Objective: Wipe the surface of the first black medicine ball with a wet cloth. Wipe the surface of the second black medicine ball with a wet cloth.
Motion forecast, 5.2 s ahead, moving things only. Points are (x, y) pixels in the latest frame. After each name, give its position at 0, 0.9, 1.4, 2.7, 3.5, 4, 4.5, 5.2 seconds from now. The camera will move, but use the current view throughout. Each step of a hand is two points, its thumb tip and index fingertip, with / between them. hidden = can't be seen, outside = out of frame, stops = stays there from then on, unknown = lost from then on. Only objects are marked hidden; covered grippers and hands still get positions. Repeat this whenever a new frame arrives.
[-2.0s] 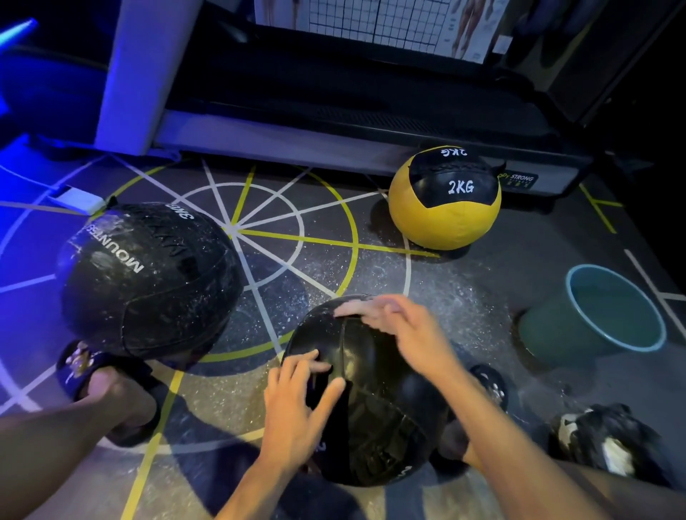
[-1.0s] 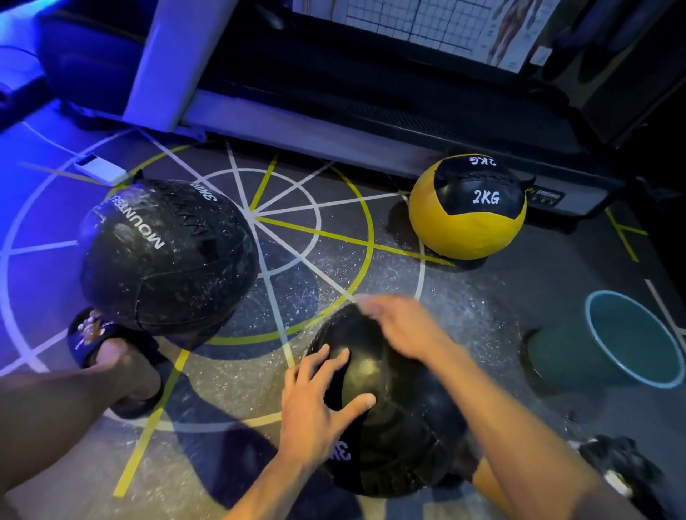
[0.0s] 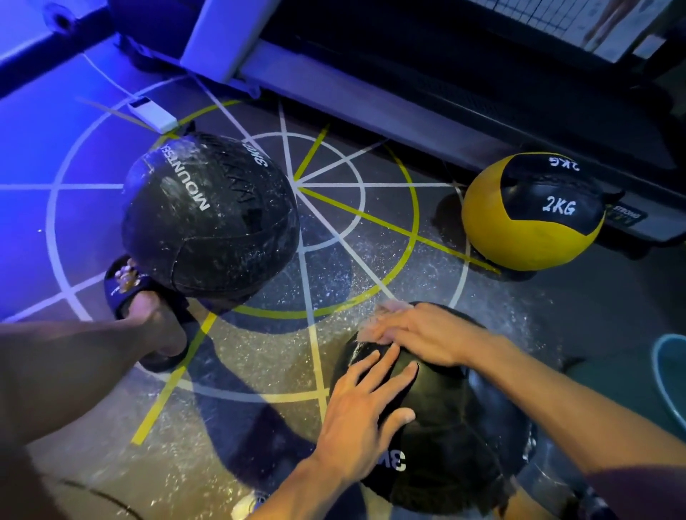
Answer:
black 3KG medicine ball: (431, 407) (432, 382) (445, 352) (425, 219) (393, 197) (395, 211) stops
small pink cloth: (384, 322) (487, 310) (495, 278) (491, 172) (456, 203) (461, 192) (423, 148) (387, 129)
left hand: (414, 405)/(414, 362) (434, 410)/(441, 355) (462, 348)/(449, 297) (475, 154)/(461, 157) (398, 179)/(389, 155) (391, 198)/(391, 180) (395, 203)/(400, 186) (389, 210)/(406, 189)
right hand: (386, 330)/(371, 335) (501, 343)/(484, 313) (496, 292)/(483, 270) (492, 196)/(486, 169) (454, 212)/(461, 193) (462, 192)/(454, 186) (422, 150)/(411, 156) (387, 122)/(375, 118)

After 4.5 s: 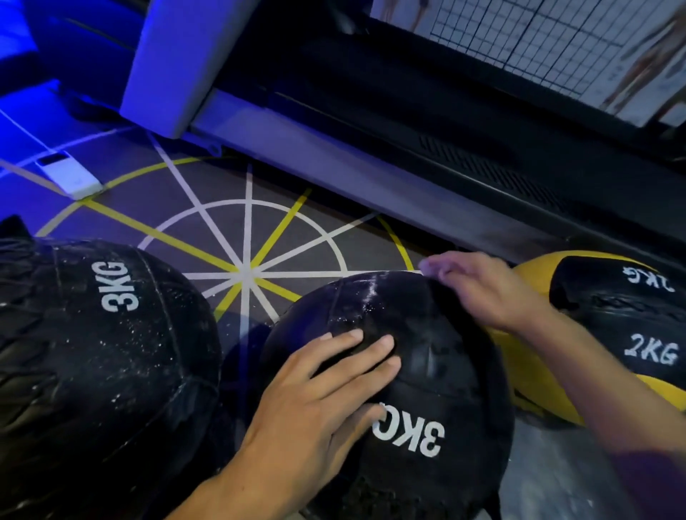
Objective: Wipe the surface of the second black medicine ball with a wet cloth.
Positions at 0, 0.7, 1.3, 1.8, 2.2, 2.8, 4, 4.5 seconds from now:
black 3KG medicine ball: (384, 405) (377, 401) (374, 399) (377, 398) (374, 405) (383, 404) (415, 389) (358, 383)
small pink cloth: (435, 267) (366, 260) (316, 321) (391, 261) (304, 293) (322, 279) (443, 260) (452, 281)
left hand: (381, 402)/(394, 357) (372, 397)/(405, 363) (374, 397)/(407, 370) (384, 413)/(416, 388) (389, 409)/(421, 385) (397, 406)/(431, 378) (349, 294)/(341, 311) (369, 350)/(356, 357)
right hand: (434, 271)/(414, 276) (367, 246)/(343, 237) (373, 335)/(323, 325) (405, 263)/(376, 265) (342, 284)/(313, 292) (335, 275)/(316, 285) (473, 276)/(450, 271) (482, 278)/(459, 266)

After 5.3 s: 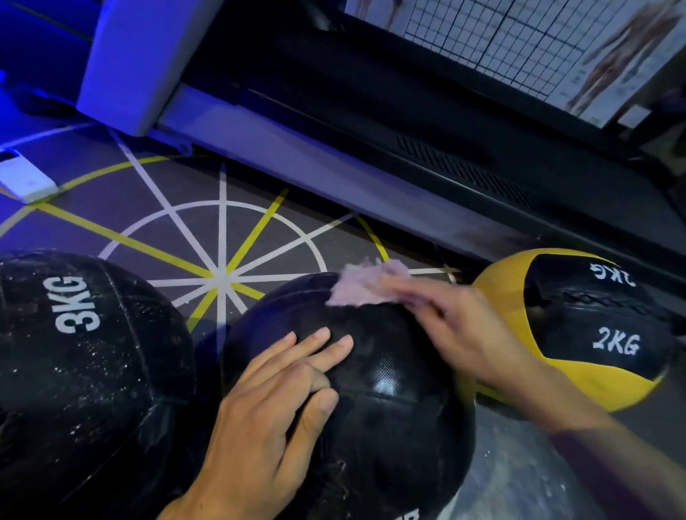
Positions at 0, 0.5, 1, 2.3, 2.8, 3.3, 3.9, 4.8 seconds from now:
black 3KG medicine ball: (349, 405) (349, 399) (348, 400) (364, 381) (372, 397) (350, 389) (335, 392) (360, 352)
small pink cloth: (368, 284) (384, 294) (435, 276) (330, 277) (259, 328) (305, 281) (338, 261) (450, 288)
left hand: (332, 380)/(335, 397) (301, 366)/(327, 369) (338, 363)/(341, 379) (372, 370)/(395, 358) (351, 376)/(369, 364) (341, 360)/(364, 348) (300, 342)/(304, 326) (347, 266)/(342, 236)
right hand: (418, 307)/(384, 291) (418, 326)/(395, 298) (441, 263)/(421, 265) (346, 278)/(324, 290) (282, 305)/(267, 322) (333, 287)/(317, 306) (365, 284)/(331, 261) (459, 316)/(447, 282)

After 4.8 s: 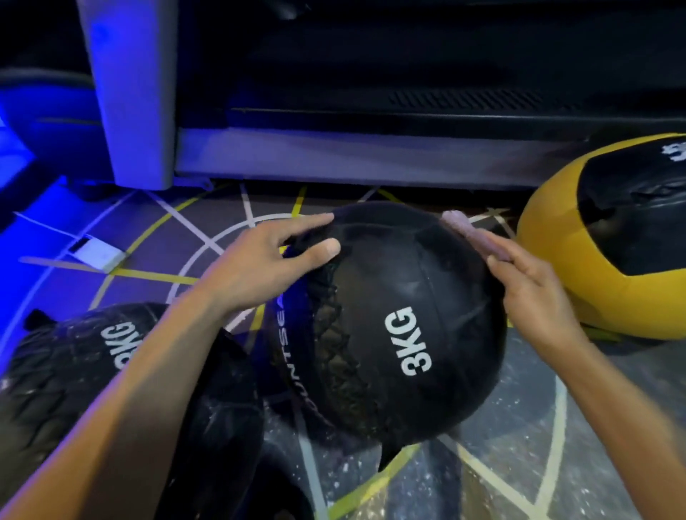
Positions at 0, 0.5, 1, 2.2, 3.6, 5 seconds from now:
black 3KG medicine ball: (386, 324) (377, 302) (370, 291) (328, 242) (290, 233) (300, 247)
small pink cloth: (469, 232) (398, 257) (497, 209) (416, 293) (368, 332) (385, 208)
left hand: (338, 244)/(334, 216) (322, 207)/(331, 198) (355, 224)/(347, 190) (315, 183)/(301, 156) (247, 171)/(203, 169) (291, 239)/(258, 193)
right hand: (490, 259)/(464, 227) (424, 320)/(394, 283) (506, 232)/(486, 202) (394, 329)/(390, 293) (382, 324)/(370, 320) (385, 232)/(370, 221)

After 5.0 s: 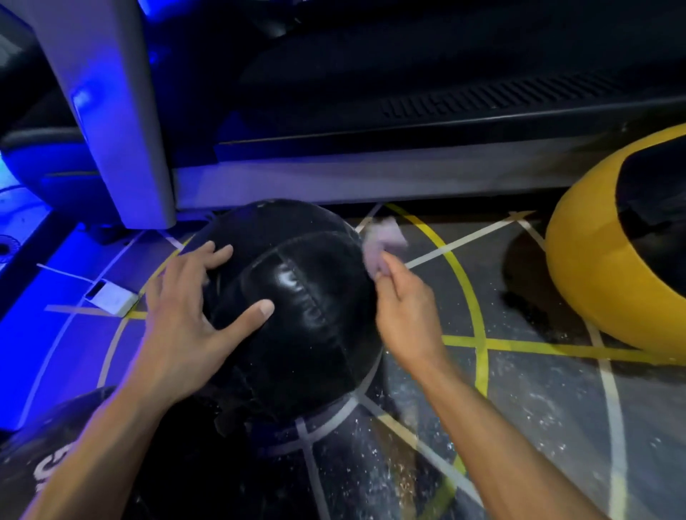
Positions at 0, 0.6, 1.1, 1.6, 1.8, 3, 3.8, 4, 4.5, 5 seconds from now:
black 3KG medicine ball: (281, 309) (279, 324) (283, 333) (302, 361) (304, 368) (299, 387) (307, 383) (300, 377) (303, 364) (300, 330)
small pink cloth: (381, 244) (348, 236) (362, 237) (379, 243) (350, 233) (405, 213) (363, 237) (331, 306) (439, 266) (369, 362)
left hand: (266, 306)/(231, 250) (273, 306)/(237, 254) (294, 342)/(248, 264) (305, 345)/(272, 310) (325, 376)/(288, 331) (323, 399)/(301, 322) (331, 367)/(310, 299) (320, 342)/(304, 283) (294, 298)/(292, 249) (281, 230)/(291, 214)
right hand: (382, 272)/(365, 260) (362, 273)/(341, 242) (371, 265)/(351, 238) (395, 269)/(370, 261) (371, 260)/(344, 245) (423, 199)/(403, 206) (378, 249)/(350, 245) (386, 349)/(342, 339) (446, 252)/(424, 261) (400, 308)/(367, 315)

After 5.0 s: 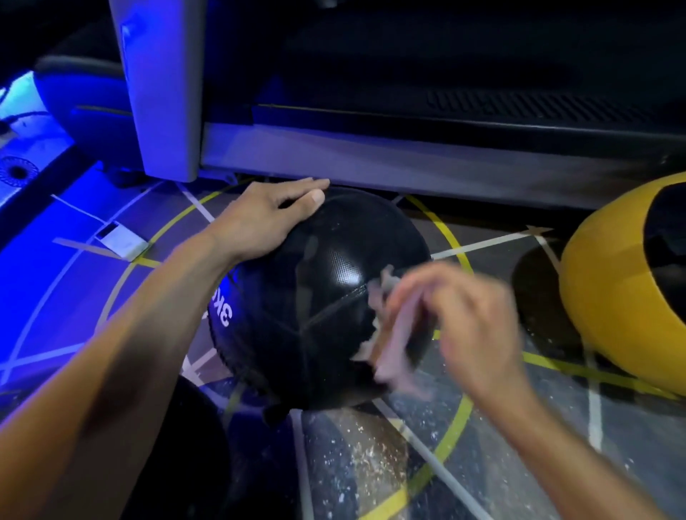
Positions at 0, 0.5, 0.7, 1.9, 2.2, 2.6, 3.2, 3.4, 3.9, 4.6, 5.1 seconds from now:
black 3KG medicine ball: (319, 298) (319, 292) (318, 278) (270, 223) (258, 223) (237, 223) (276, 207) (286, 214) (310, 213) (304, 217) (305, 220)
small pink cloth: (392, 335) (467, 353) (475, 361) (394, 215) (355, 243) (322, 187) (360, 296) (414, 255) (364, 339) (409, 304) (377, 363)
left hand: (320, 198)/(330, 185) (360, 272)/(343, 227) (334, 270)/(326, 212) (234, 161)/(240, 136) (207, 162)/(213, 139) (176, 159)/(182, 143) (274, 148)/(259, 108) (257, 201)/(223, 162) (331, 193)/(290, 144) (320, 205)/(281, 153) (282, 222)/(267, 203)
right hand: (430, 289)/(398, 291) (484, 356)/(466, 339) (493, 367)/(476, 366) (391, 228)/(390, 204) (349, 272)/(347, 246) (318, 222)/(311, 186) (373, 290)/(365, 273) (419, 257)/(411, 238) (379, 335)/(370, 326) (408, 303)/(405, 292) (389, 365)/(383, 353)

